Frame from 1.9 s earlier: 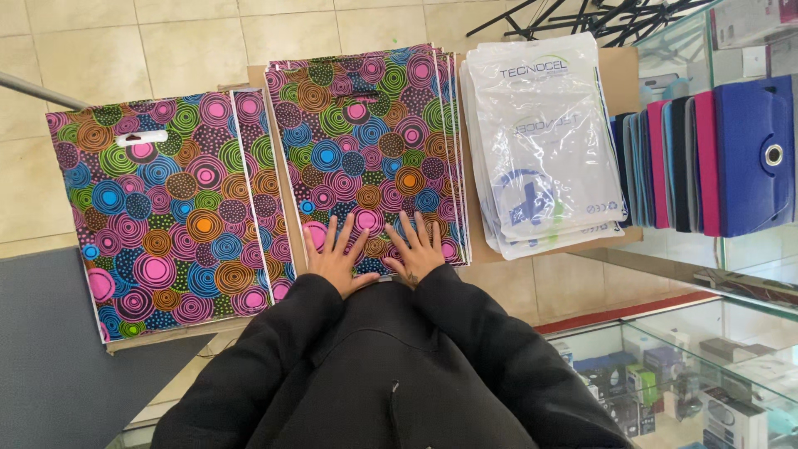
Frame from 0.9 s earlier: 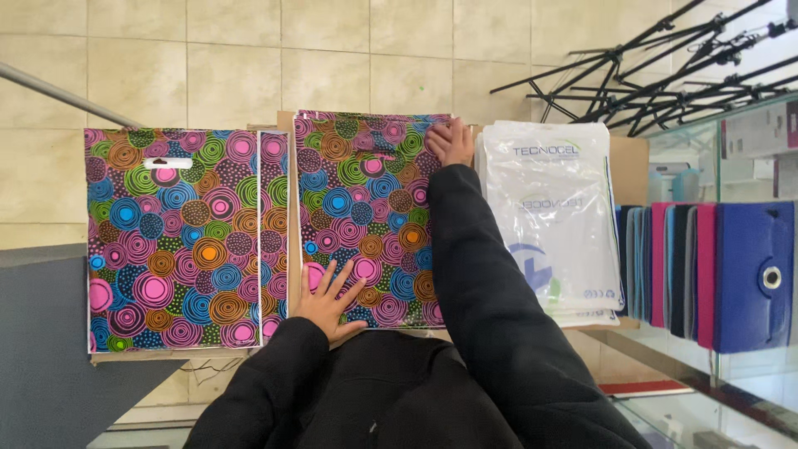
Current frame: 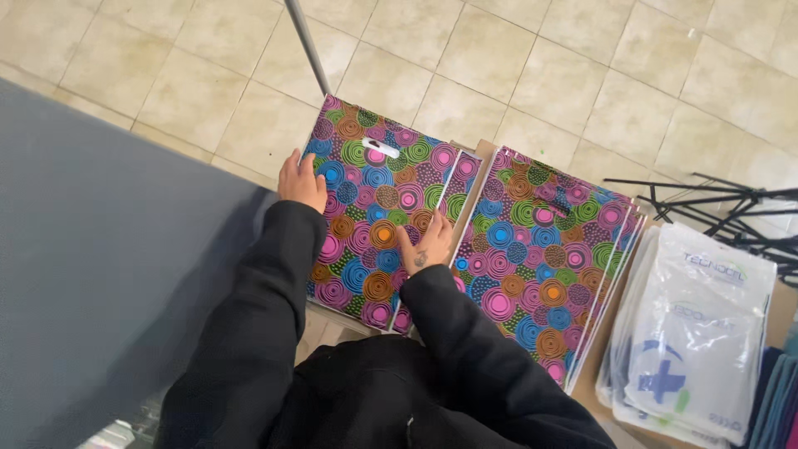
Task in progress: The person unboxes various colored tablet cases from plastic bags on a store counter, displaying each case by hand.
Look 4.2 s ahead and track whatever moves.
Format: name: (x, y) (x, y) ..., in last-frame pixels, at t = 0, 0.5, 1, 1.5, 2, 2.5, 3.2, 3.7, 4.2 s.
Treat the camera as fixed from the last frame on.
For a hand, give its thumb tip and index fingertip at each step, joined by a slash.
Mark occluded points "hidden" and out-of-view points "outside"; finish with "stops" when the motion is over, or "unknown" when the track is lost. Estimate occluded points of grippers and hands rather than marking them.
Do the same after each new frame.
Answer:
colorful circle-patterned plastic bag: (370, 212) (361, 209) (432, 190) (583, 261) (554, 273) (526, 279) (448, 256) (463, 262) (441, 241)
white Tecnocel plastic pouch: hidden hidden hidden hidden hidden hidden (615, 302) (770, 388) (515, 290)
left hand: (323, 178)/(314, 158) (326, 163)/(315, 157) (336, 171)/(305, 117) (456, 291)/(449, 264) (434, 277)/(422, 252) (431, 261)/(427, 235) (390, 242)/(370, 231) (405, 218)/(374, 191) (391, 243)/(402, 236)
right hand: (396, 229)/(428, 211) (390, 227)/(411, 227) (447, 266)/(465, 258) (562, 337)/(598, 327) (683, 339)/(732, 328) (593, 323)/(595, 318) (633, 323)/(638, 323) (778, 411)/outside (646, 354)/(646, 342)

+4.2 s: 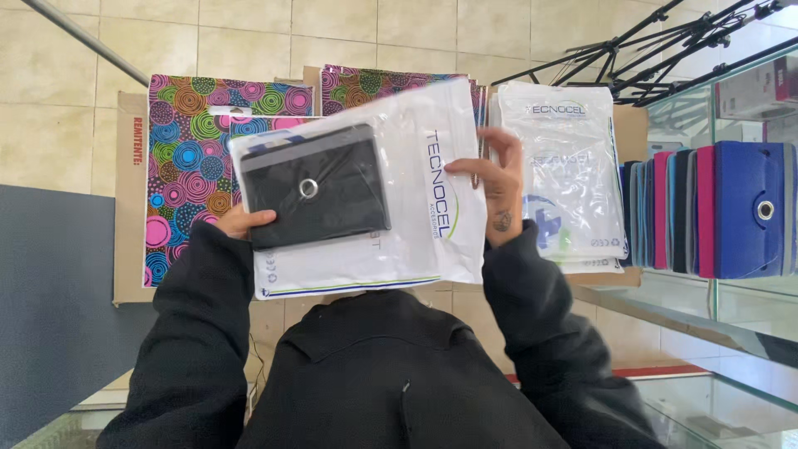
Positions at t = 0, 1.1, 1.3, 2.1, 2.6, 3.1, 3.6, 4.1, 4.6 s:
white Tecnocel plastic pouch: (362, 193) (357, 203) (357, 203) (356, 201) (351, 203) (353, 202) (370, 206) (381, 224) (389, 222)
black tablet case: (314, 187) (346, 188) (348, 188) (351, 188) (345, 189) (348, 187) (359, 190) (359, 205) (383, 231)
left hand: (256, 204)/(264, 193) (439, 227)/(425, 225) (436, 225)/(426, 222) (418, 223)/(408, 229) (416, 220)/(407, 232) (409, 217)/(397, 230) (411, 222)/(402, 233) (468, 263)/(450, 268) (356, 194)/(352, 167)
right hand: (435, 185)/(434, 175) (439, 217)/(434, 203) (440, 216)/(434, 203) (430, 216)/(443, 211) (421, 227)/(418, 228) (430, 217)/(428, 231) (426, 228)/(429, 235) (386, 216)/(398, 213) (470, 240)/(465, 227)

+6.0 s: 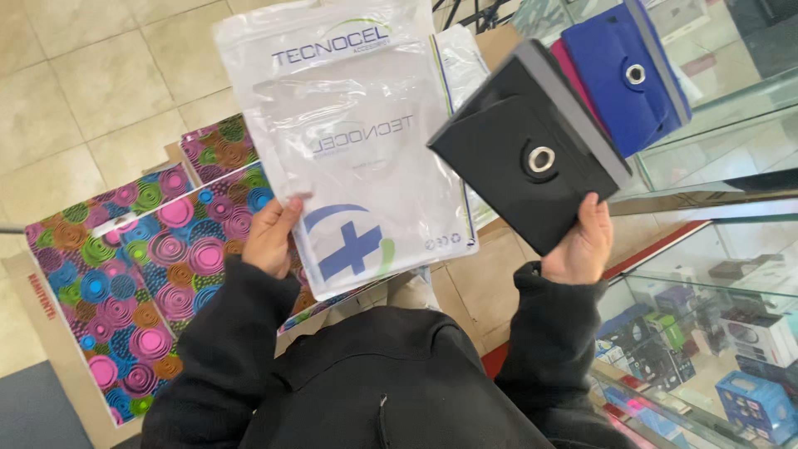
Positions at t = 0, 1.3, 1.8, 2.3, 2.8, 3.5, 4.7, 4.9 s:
colorful circle-patterned plastic bag: (218, 243) (218, 243) (218, 243) (218, 243) (218, 243) (249, 243) (286, 187) (279, 189)
white Tecnocel plastic pouch: (355, 143) (448, 133) stops
black tablet case: (530, 147) (615, 82) (625, 79) stops
left hand: (300, 202)/(311, 197) (559, 29)/(550, 35) (555, 50)/(529, 38) (476, 227)/(460, 185) (464, 239)/(447, 189) (218, 209)/(197, 195) (267, 265)/(230, 245) (286, 286)/(263, 260)
right hand: (582, 198)/(577, 185) (661, 144)/(649, 130) (681, 136)/(672, 168) (494, 210)/(492, 177) (482, 224)/(481, 192) (314, 262)/(287, 257) (381, 249)/(394, 239) (372, 258)/(379, 235)

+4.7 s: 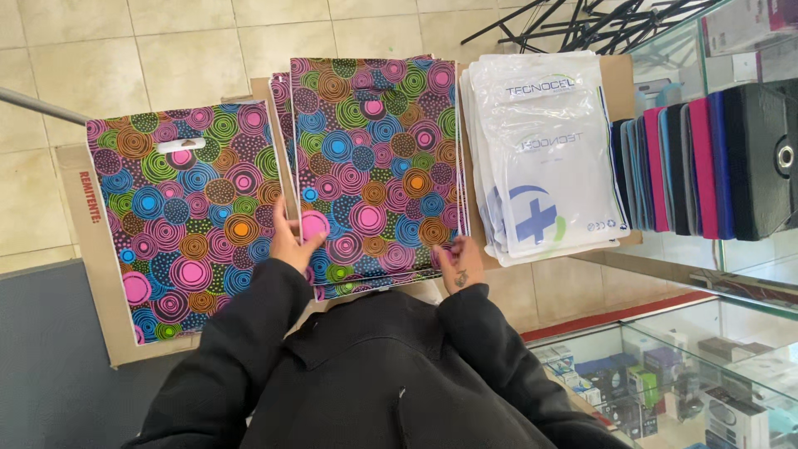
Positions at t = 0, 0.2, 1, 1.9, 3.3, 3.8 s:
colorful circle-patterned plastic bag: (190, 222) (190, 222) (190, 222) (190, 222) (161, 222) (159, 231)
left hand: (322, 234)/(289, 203) (335, 261)/(319, 228) (381, 275)/(374, 238) (381, 282)/(372, 245) (170, 285)/(133, 292) (159, 242)/(128, 247)
right hand: (435, 250)/(449, 243) (426, 257)/(440, 236) (381, 269)/(383, 236) (433, 94)/(428, 95) (233, 178)/(220, 163) (214, 163)/(204, 134)

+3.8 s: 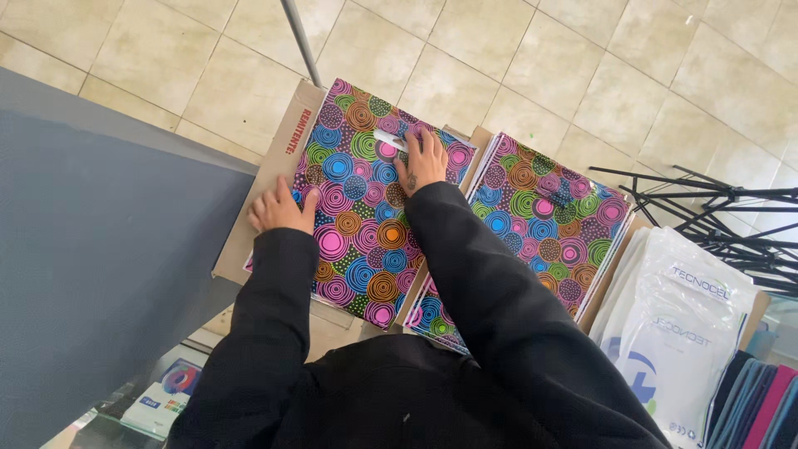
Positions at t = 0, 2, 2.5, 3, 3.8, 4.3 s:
colorful circle-patterned plastic bag: (358, 206) (544, 285) (531, 272) (452, 251) (504, 212) (504, 212)
white Tecnocel plastic pouch: hidden outside (579, 335) (542, 292) outside (489, 296)
left hand: (316, 196)/(287, 182) (438, 213)/(457, 198) (414, 257)/(416, 245) (382, 247)/(373, 240) (387, 227)/(368, 210) (392, 260)/(395, 235)
right hand: (395, 161)/(406, 136) (709, 439)/(688, 418) (622, 364)/(646, 322) (540, 290)/(534, 280) outside (588, 370)/(590, 371)

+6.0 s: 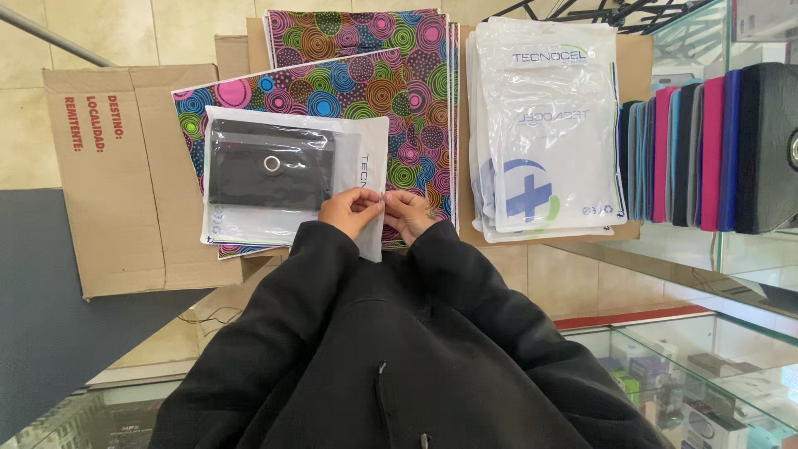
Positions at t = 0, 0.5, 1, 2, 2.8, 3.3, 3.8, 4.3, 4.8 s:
white Tecnocel plastic pouch: (295, 182) (293, 180) (291, 178) (290, 180) (300, 177) (302, 187) (322, 194) (335, 191) (298, 128)
black tablet case: (271, 165) (270, 163) (269, 163) (270, 165) (278, 162) (265, 171) (269, 187) (401, 193) (564, 171)
left hand: (379, 209)/(376, 201) (367, 201)/(359, 186) (369, 200)/(363, 193) (374, 195)/(365, 211) (341, 190)/(334, 206) (349, 204)/(341, 226) (350, 207)/(341, 184) (254, 196)/(252, 186) (199, 163)/(211, 160)
right hand: (388, 197)/(386, 198) (376, 198)/(378, 204) (377, 197)/(382, 209) (375, 196)/(378, 209) (392, 183)/(380, 165) (357, 204)/(361, 203) (352, 177)/(356, 165) (478, 184)/(469, 160) (616, 204)/(608, 180)

